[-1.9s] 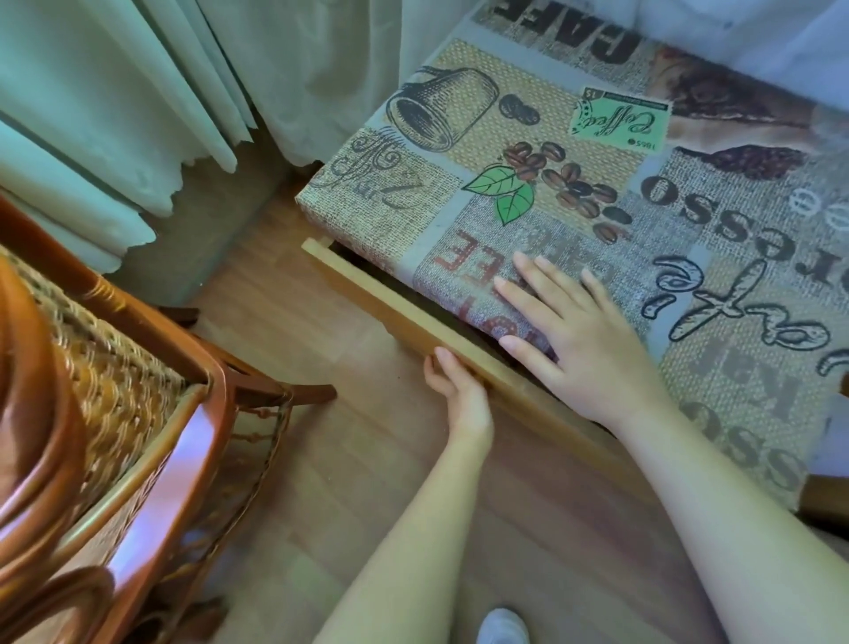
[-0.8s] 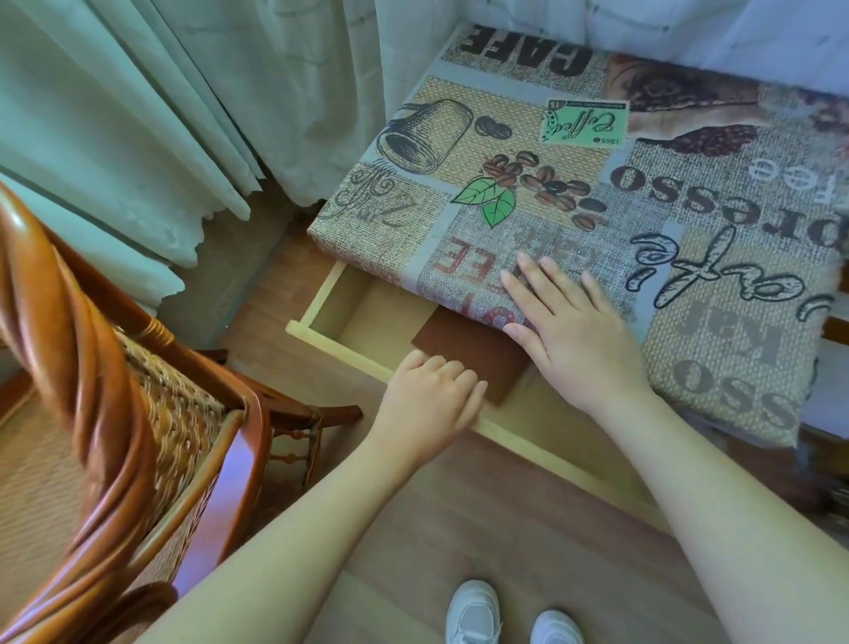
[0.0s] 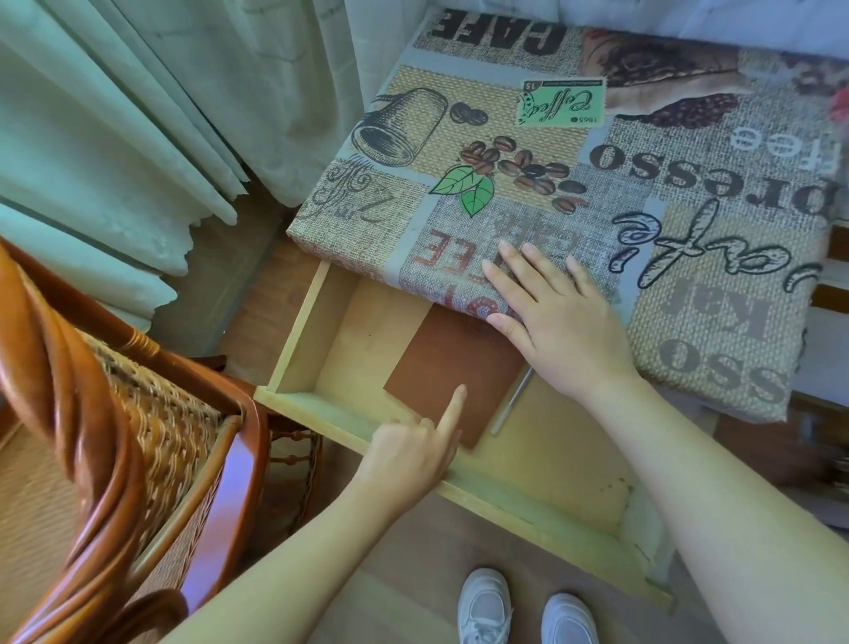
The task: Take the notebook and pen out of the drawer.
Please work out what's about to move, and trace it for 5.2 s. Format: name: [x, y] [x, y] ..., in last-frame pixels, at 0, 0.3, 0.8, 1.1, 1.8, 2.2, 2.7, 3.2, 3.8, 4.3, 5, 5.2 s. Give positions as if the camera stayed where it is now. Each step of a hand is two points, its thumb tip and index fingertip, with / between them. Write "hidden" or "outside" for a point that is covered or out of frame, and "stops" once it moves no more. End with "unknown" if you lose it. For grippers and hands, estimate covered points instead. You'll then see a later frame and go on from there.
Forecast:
brown notebook with deer emblem: [458, 365] [458, 365] [458, 365] [451, 369] [456, 376] [458, 380] [439, 399] [394, 448] [510, 268] [543, 228] [544, 212] [541, 206]
translucent white pen: [513, 398] [513, 398] [513, 398] [507, 372] [518, 373] [520, 385] [510, 415] [481, 454] [604, 274] [619, 232] [627, 212] [627, 212]
left hand: [453, 434]/[450, 396] [454, 419]/[449, 368] [447, 387]/[428, 324] [460, 407]/[431, 328] [442, 399]/[425, 329] [430, 393]/[412, 330] [411, 399]/[402, 332] [362, 441]/[352, 359] [459, 286]/[447, 205] [540, 268]/[515, 195] [540, 305]/[521, 199] [512, 304]/[492, 233]
right hand: [496, 312]/[495, 262] [504, 321]/[507, 271] [494, 423]/[530, 377] [460, 416]/[511, 361] [491, 394]/[526, 367] [507, 398]/[531, 368] [500, 413]/[528, 372] [467, 456]/[501, 395] [583, 286]/[623, 217] [605, 247]/[619, 208] [552, 255]/[592, 204] [538, 257]/[560, 208]

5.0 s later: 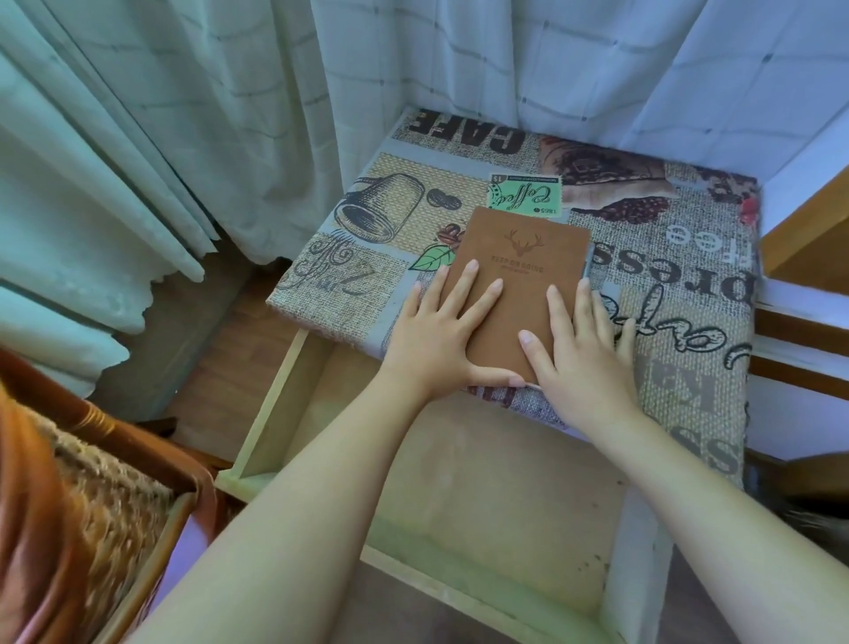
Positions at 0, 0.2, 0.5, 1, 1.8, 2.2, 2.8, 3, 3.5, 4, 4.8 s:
light wooden drawer: [458, 485] [458, 485] [458, 485] [441, 493] [459, 438] [451, 414] [461, 404] stops
translucent white pen: [588, 272] [588, 272] [588, 272] [588, 272] [588, 272] [588, 272] [588, 272] [588, 272] [589, 299] [580, 305] [572, 313]
left hand: [517, 380]/[495, 279] [491, 379]/[469, 310] [445, 499]/[427, 419] [436, 593]/[433, 473] [477, 476]/[438, 356] [489, 427]/[454, 333] [464, 371]/[455, 336] [474, 374]/[454, 336] [494, 321]/[453, 254] [467, 284]/[461, 253] [463, 279]/[460, 250]
right hand: [525, 333]/[558, 286] [514, 335]/[530, 289] [458, 387]/[468, 327] [465, 384]/[467, 328] [476, 373]/[473, 330] [485, 368]/[478, 328] [483, 373]/[478, 332] [485, 378]/[478, 333] [544, 321]/[584, 274] [569, 296]/[596, 280] [557, 300]/[573, 292]

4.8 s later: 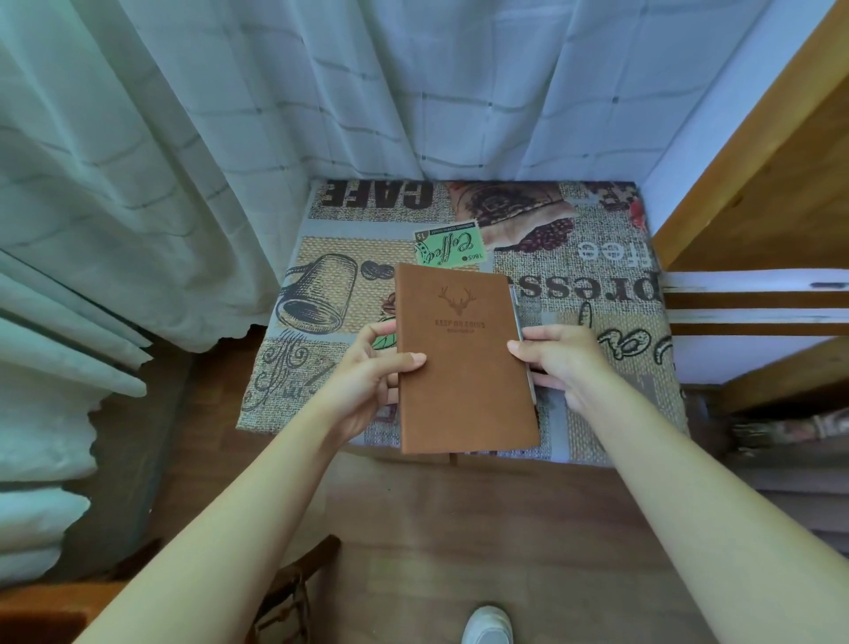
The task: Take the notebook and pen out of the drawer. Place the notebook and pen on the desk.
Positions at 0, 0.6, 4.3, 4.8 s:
brown notebook with deer emblem: [463, 359] [624, 406] hidden hidden
translucent white pen: [523, 345] [770, 405] hidden hidden
left hand: [423, 360]/[410, 328] [603, 438]/[557, 348] unknown
right hand: [509, 349]/[519, 332] [806, 421]/[788, 380] unknown

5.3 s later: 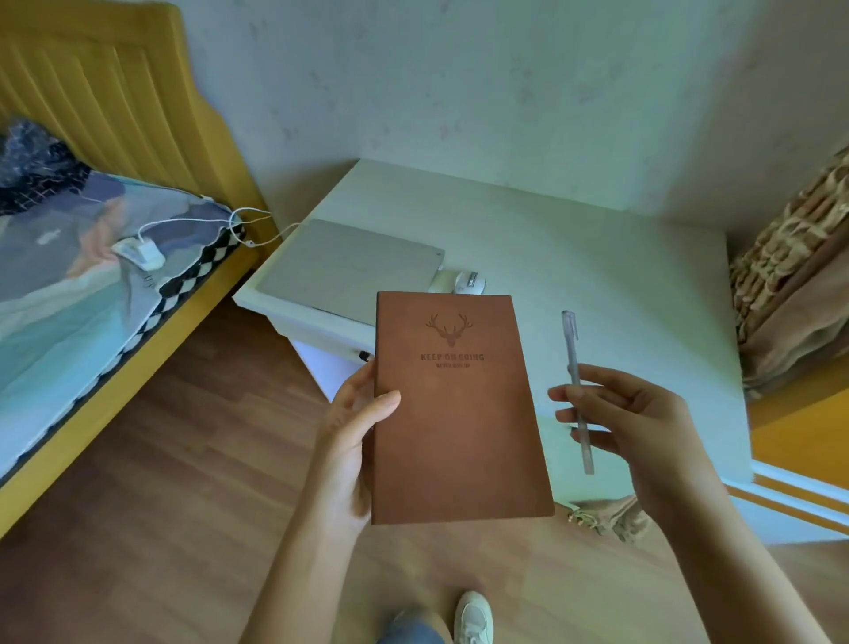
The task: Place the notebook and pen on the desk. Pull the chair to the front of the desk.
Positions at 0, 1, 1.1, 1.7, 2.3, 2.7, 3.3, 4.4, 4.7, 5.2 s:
brown notebook with deer emblem: [455, 404] [529, 302] [528, 305] [531, 316] stops
translucent white pen: [578, 392] [588, 321] [588, 323] [604, 335] [601, 342] stops
left hand: [401, 399]/[396, 358] [512, 291]/[503, 281] [512, 296]/[503, 285] [529, 343]/[519, 297] [532, 313]/[527, 300] [576, 265]/[579, 260] [603, 232]/[607, 223] outside outside unknown
right hand: [572, 390]/[568, 371] [582, 313]/[587, 308] [583, 316]/[588, 310] [606, 345]/[600, 337] [590, 332]/[596, 324] [656, 300]/[659, 287] [697, 299]/[712, 280] outside unknown

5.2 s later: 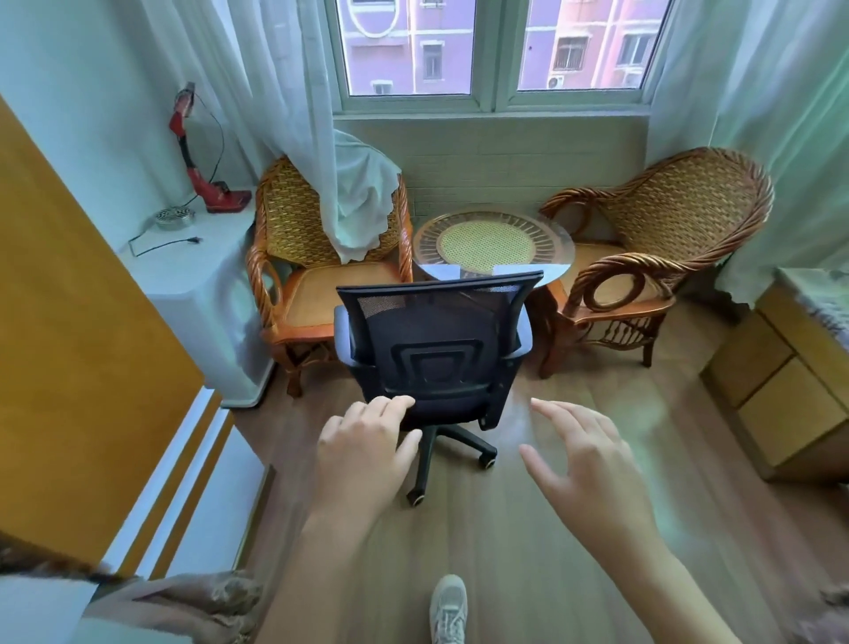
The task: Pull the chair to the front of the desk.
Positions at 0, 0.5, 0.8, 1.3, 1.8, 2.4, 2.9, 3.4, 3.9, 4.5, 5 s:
black office chair: [435, 372] [435, 372] [449, 305] [450, 317] [451, 347] [514, 425] [553, 564] outside outside hidden hidden
left hand: [411, 438]/[404, 409] [431, 300]/[423, 276] [438, 276]/[428, 267] [428, 294]/[423, 292] [432, 318]/[428, 315] [487, 395]/[480, 387] [521, 520]/[508, 509] outside outside unknown
right hand: [526, 455]/[534, 408] [508, 312]/[512, 284] [497, 286]/[501, 265] [483, 292]/[481, 280] [491, 323]/[491, 306] [542, 394]/[547, 387] [587, 521]/[585, 502] outside outside unknown

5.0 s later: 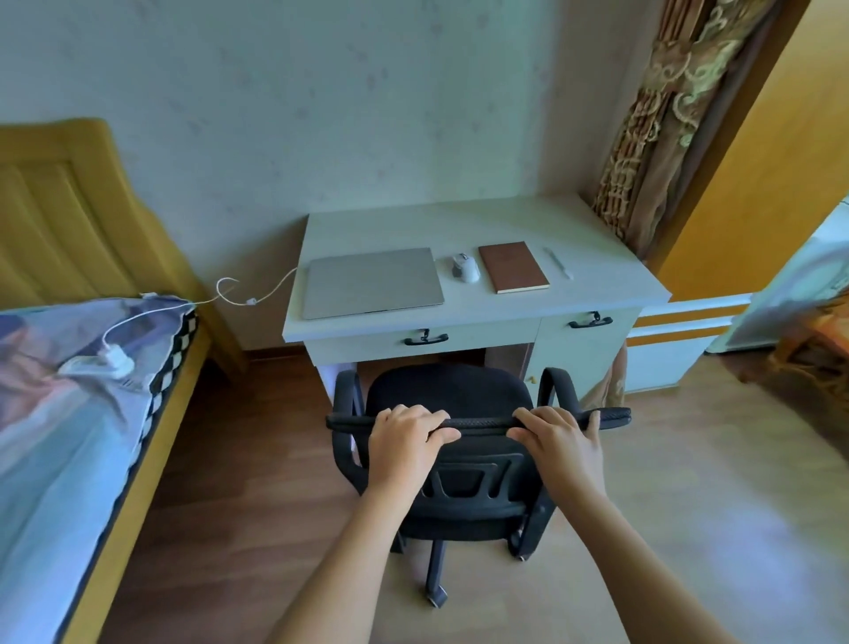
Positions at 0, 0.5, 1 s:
black office chair: [458, 458] [427, 424] [431, 422]
left hand: [454, 432]/[446, 422] [435, 398]/[426, 392] [434, 386]/[425, 376]
right hand: [515, 427]/[517, 419] [486, 383]/[488, 377] [481, 383]/[485, 372]

